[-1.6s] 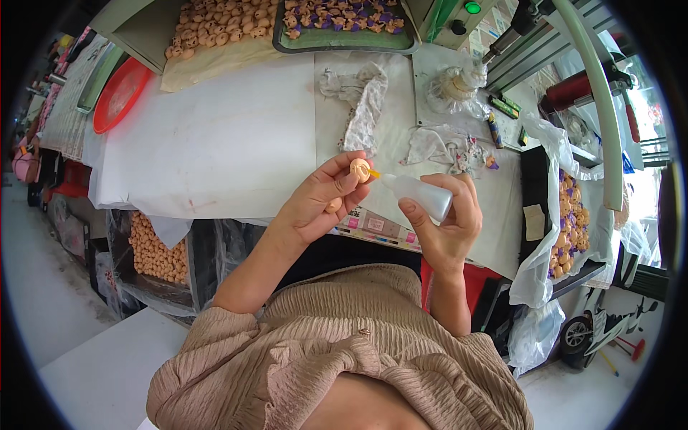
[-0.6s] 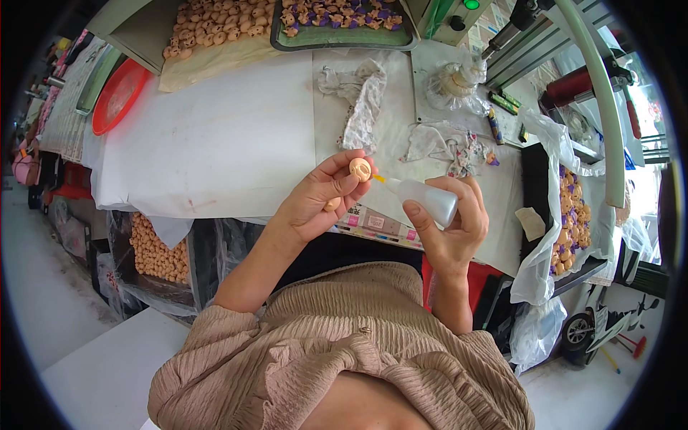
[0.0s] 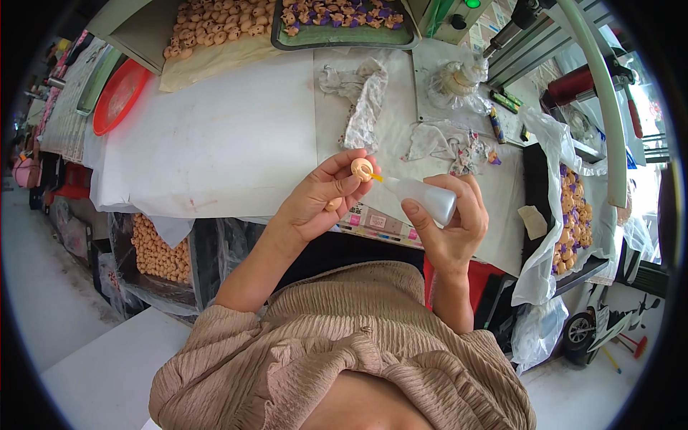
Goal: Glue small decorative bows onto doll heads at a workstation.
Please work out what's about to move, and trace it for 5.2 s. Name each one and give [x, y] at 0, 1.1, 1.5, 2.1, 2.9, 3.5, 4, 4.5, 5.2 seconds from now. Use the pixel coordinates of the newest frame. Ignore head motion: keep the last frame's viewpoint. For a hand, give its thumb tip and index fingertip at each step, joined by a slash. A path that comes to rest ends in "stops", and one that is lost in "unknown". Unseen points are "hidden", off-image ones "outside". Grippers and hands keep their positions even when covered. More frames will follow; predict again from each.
white glue bottle with yellow nozzle: [427, 198] [430, 204] [411, 152] [390, 130] stops
peach doll head: [362, 169] [363, 170] [353, 164] [311, 149] [273, 133] [331, 168] [341, 177] [348, 166] [332, 162]
peach doll head: [333, 204] [335, 205] [324, 202] [284, 199] [252, 182] hidden hidden [311, 204] [301, 203]
purple and peach doll piece: hidden hidden hidden hidden [314, 23] [348, 160] [358, 172] [354, 147] [326, 143]
left hand: [356, 179]/[363, 153] [358, 179]/[365, 154] [346, 173]/[354, 146] [297, 159]/[312, 128] [257, 139]/[279, 118] [320, 176]/[333, 146] [335, 184]/[344, 160] [335, 160]/[349, 147] [322, 164]/[333, 147]
right hand: [403, 202]/[429, 182] [411, 209]/[436, 192] [409, 155]/[428, 142] [374, 23]/[374, 9] [321, 28]/[322, 14] [348, 178]/[346, 148] [356, 189]/[357, 165] unknown

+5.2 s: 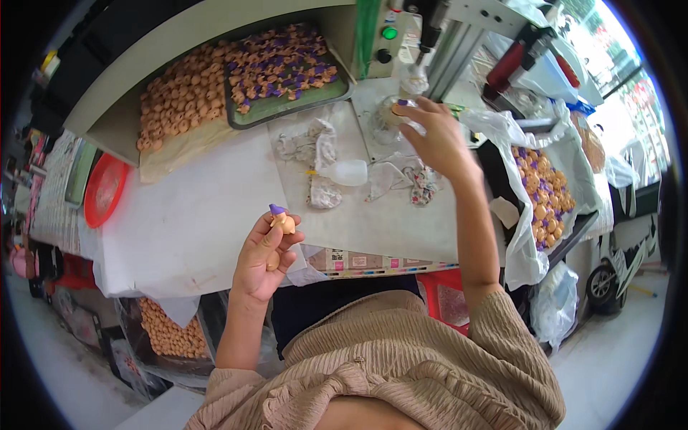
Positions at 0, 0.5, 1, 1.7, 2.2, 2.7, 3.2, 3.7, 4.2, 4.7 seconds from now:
peach doll head: [286, 225] [322, 223] [374, 207] [387, 199] [430, 178] [420, 163] [424, 105] [424, 113] [422, 113] hidden
peach doll head: [272, 261] [312, 260] [354, 243] [372, 234] [419, 208] [404, 194] hidden hidden hidden hidden
purple and peach doll piece: [277, 212] [309, 216] [361, 195] [377, 187] [424, 165] [411, 152] [415, 96] [424, 106] hidden hidden
assembled peach and purple doll: [400, 106] [558, 160] hidden hidden hidden hidden hidden hidden hidden hidden
left hand: [278, 229]/[284, 213] [316, 230]/[314, 208] [364, 209]/[366, 187] [382, 197]/[380, 180] [430, 176]/[421, 160] [418, 163]/[413, 150] [428, 108]/[419, 105] [426, 120]/[412, 111] [426, 120]/[407, 113] [387, 128]/[382, 122]
right hand: [410, 123]/[404, 112] [544, 167]/[546, 151] [545, 188]/[548, 176] [571, 162]/[580, 155] [580, 193]/[581, 191] [569, 191]/[570, 187] [561, 175]/[561, 163] [534, 103]/[531, 84] unknown

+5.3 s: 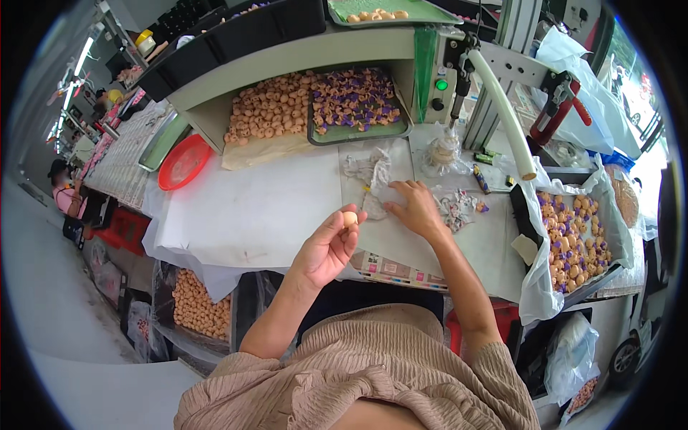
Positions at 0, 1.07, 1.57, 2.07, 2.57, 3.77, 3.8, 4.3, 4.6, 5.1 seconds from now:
white glue bottle with yellow nozzle: [391, 199] [423, 244] [422, 243] [424, 252] [422, 248] [430, 246] [431, 245] [390, 209] stops
peach doll head: [349, 219] [356, 217] [356, 218] [358, 218] [358, 218] [357, 217] [357, 216] [340, 208] [323, 201] [303, 200]
left hand: [338, 215]/[353, 210] [349, 218]/[357, 208] [349, 219]/[356, 209] [351, 220]/[358, 209] [352, 223]/[357, 208] [352, 222]/[357, 207] [352, 222]/[356, 206] [337, 216]/[339, 198] [319, 208]/[321, 190] [298, 207]/[300, 189]
right hand: [390, 205]/[394, 186] [375, 226]/[389, 212] [375, 225]/[388, 212] [379, 230]/[391, 218] [376, 229]/[389, 216] [386, 226]/[400, 215] [388, 225]/[401, 214] [370, 199]/[378, 187] [364, 176]/[369, 166] [342, 119]/[337, 114]

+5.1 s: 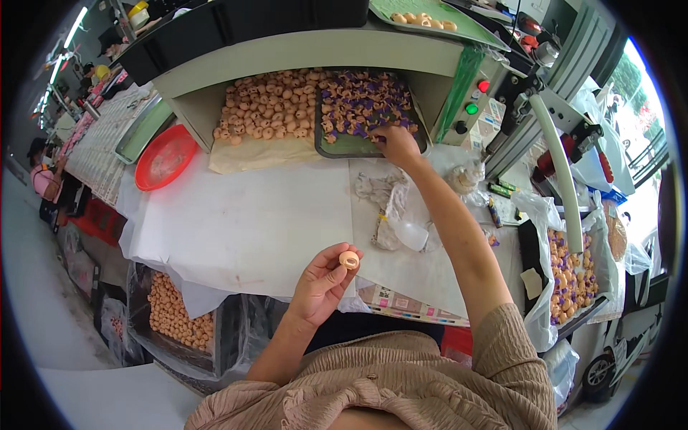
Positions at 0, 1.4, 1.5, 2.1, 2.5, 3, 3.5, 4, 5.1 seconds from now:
peach doll head: [349, 260] [407, 272] [413, 269] [420, 264] [415, 252] [416, 255] [463, 215] [485, 195] hidden
purple and peach doll piece: [376, 135] [420, 271] [424, 266] [425, 254] [418, 242] [416, 245] [463, 204] [481, 186] hidden
long white press lever: [562, 167] [562, 167] [562, 167] hidden hidden hidden hidden hidden [579, 184]
left hand: [343, 269]/[345, 244] [401, 275]/[407, 258] [407, 271]/[412, 255] [411, 260]/[419, 250] [406, 251]/[414, 238] [412, 255]/[418, 241] [463, 215]/[463, 209] [487, 198]/[482, 188] [447, 189]/[451, 172]
right hand: [379, 143]/[372, 135] [419, 278]/[417, 264] [429, 269]/[428, 254] [582, 91]/[581, 76] [483, 207]/[479, 194] [579, 273]/[580, 264] [589, 278]/[589, 272] [569, 267]/[569, 255] [581, 223]/[589, 204]

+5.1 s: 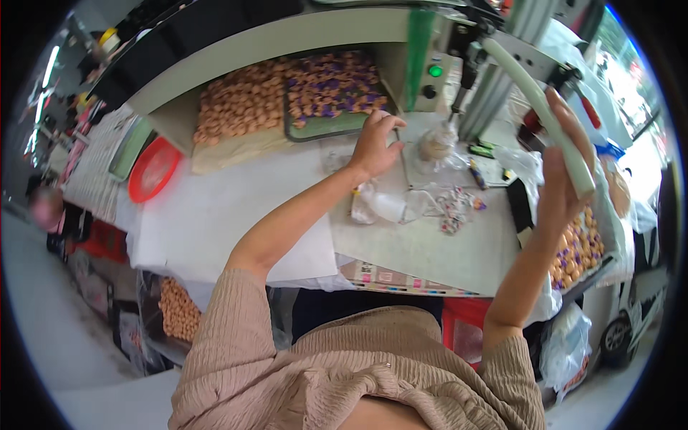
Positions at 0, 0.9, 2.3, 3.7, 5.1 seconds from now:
white glue bottle with yellow nozzle: [387, 205] [387, 205] [387, 205] [400, 228] [389, 222]
handful of peach doll heads: hidden hidden [297, 194] [324, 226] [326, 226]
long white press lever: [546, 112] [521, 99] stops
left hand: [399, 146]/[399, 128] [233, 121]/[220, 111] [292, 177]/[305, 167] [320, 208]/[336, 204] [323, 209]/[339, 205]
right hand: [540, 142]/[545, 115] [391, 209]/[389, 184] [366, 200]/[371, 181] [357, 225]/[373, 210] [362, 222]/[376, 208]

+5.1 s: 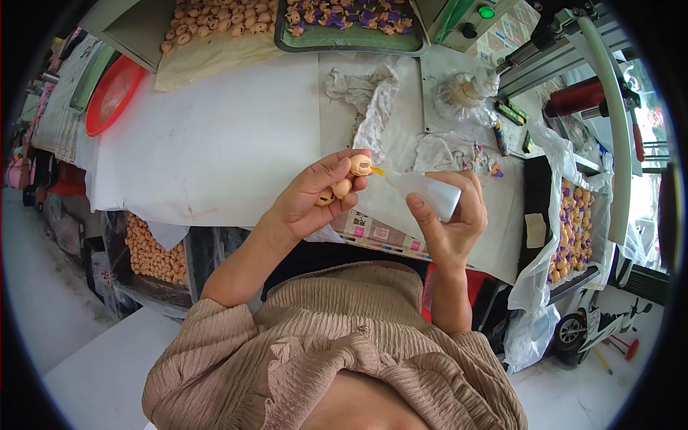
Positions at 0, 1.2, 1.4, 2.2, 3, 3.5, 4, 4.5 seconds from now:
white glue bottle with yellow nozzle: [430, 193] [441, 199] [438, 177] [398, 145] stops
purple and peach doll piece: hidden hidden hidden [377, 3] [353, 112] [385, 175] [379, 181] [374, 182]
handful of peach doll heads: [343, 184] [343, 184] [337, 180] [299, 173] [304, 161] [349, 186] [341, 187] [334, 185]
left hand: [344, 159]/[366, 155] [344, 162]/[367, 154] [339, 162]/[360, 148] [286, 144]/[318, 134] [299, 142]/[325, 127] [354, 176]/[370, 169] [356, 182]/[362, 177] [353, 186]/[357, 178]
right hand: [408, 197]/[432, 180] [422, 200]/[443, 184] [419, 182]/[441, 166] [374, 15]/[371, 2] [361, 120]/[355, 105] [390, 191]/[390, 175] [388, 196]/[383, 183] [384, 199]/[377, 188]

